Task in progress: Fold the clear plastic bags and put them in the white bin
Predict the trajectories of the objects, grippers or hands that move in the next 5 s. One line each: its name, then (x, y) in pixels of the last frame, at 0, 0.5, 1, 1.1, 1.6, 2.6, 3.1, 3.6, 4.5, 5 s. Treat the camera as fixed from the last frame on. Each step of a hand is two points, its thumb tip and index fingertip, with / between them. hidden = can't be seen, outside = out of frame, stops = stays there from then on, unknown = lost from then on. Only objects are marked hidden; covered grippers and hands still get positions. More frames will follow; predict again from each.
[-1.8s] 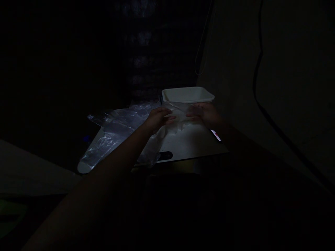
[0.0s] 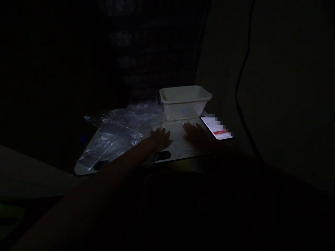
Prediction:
left hand: (173, 141)/(170, 133) (179, 140)/(173, 131) (173, 142)/(172, 133) (173, 141)/(173, 134) (197, 154)/(192, 141) (196, 157)/(192, 143) (197, 159)/(192, 143) (202, 163)/(201, 149) (204, 166)/(204, 153) (186, 141)/(183, 138)
right hand: (187, 137)/(183, 129) (188, 141)/(185, 138) (198, 130)/(199, 129) stops

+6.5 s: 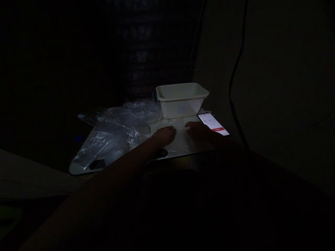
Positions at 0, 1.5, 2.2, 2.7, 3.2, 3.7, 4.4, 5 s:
left hand: (176, 134)/(175, 135) (181, 139)/(180, 130) stops
right hand: (188, 131)/(185, 127) (182, 128)/(185, 124) (183, 134)/(184, 125) (185, 141)/(185, 128) (188, 148)/(188, 130) (189, 151)/(187, 133) (193, 135)/(189, 131) (181, 141)/(178, 132)

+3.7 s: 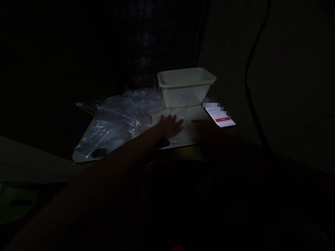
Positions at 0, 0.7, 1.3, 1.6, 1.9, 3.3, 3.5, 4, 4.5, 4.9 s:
clear plastic bag: (185, 128) (185, 127) (181, 127) (177, 125) (176, 126) (176, 129) stops
left hand: (184, 128)/(183, 120) (183, 128)/(183, 120) (179, 124)/(178, 115) (159, 114)/(157, 116) (165, 119)/(156, 120) (168, 129)/(164, 119) (169, 132)/(167, 120) (170, 133)/(167, 121) unknown
right hand: (192, 141)/(190, 122) (196, 125)/(192, 121) (183, 131)/(180, 122) (187, 131)/(184, 122) (187, 126)/(182, 119) (178, 118)/(174, 114) (179, 119)/(175, 114) (177, 117)/(176, 110) (165, 120)/(168, 107) (166, 116)/(170, 110)

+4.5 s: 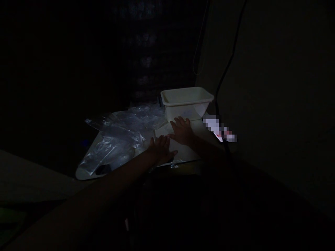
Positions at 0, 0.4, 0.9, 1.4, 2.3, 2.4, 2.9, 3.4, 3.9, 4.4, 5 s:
clear plastic bag: (179, 145) (179, 145) (178, 144) (181, 144) (185, 145) (185, 145) (187, 147) (189, 145) (186, 144) stops
right hand: (168, 135)/(171, 122) (169, 131)/(172, 125) (178, 139)/(176, 136) (194, 133)/(190, 130) (198, 132)/(190, 129) (201, 133)/(193, 130) (204, 143)/(195, 140) (201, 148)/(194, 139) (199, 143)/(193, 139) (192, 144)/(192, 145) (196, 142)/(198, 144)

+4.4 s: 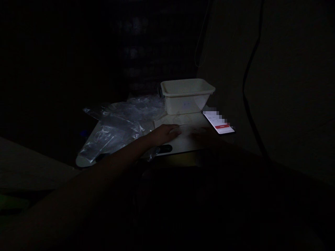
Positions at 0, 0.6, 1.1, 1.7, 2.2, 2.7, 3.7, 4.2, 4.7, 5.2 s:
clear plastic bag: (185, 135) (184, 135) (184, 133) (181, 128) (180, 126) (181, 128) (184, 130) (186, 131) (181, 130) (179, 130)
left hand: (181, 134)/(182, 130) (173, 136)/(167, 136) (170, 135)/(170, 136) (169, 136)/(168, 135) (167, 132)/(168, 131) (166, 133)/(166, 132) (175, 129)/(174, 125) (180, 133)/(176, 125) (181, 133)/(178, 125) (181, 133)/(175, 125)
right hand: (191, 135)/(190, 137) (194, 134)/(196, 136) (196, 132)/(196, 135) (192, 127)/(194, 130) (195, 130)/(192, 123) (195, 132)/(192, 125) (195, 131)/(192, 127) (195, 130)/(192, 125) (183, 126)/(179, 121) (179, 130)/(179, 124)

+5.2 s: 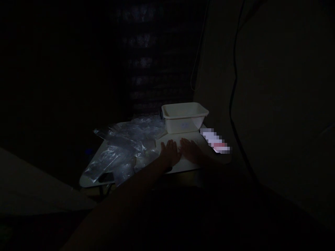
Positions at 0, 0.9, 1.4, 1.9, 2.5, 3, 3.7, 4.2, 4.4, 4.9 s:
right hand: (180, 149)/(179, 143) (188, 147)/(185, 142) (182, 150)/(179, 143) (192, 150)/(185, 146) (191, 151)/(186, 145) unknown

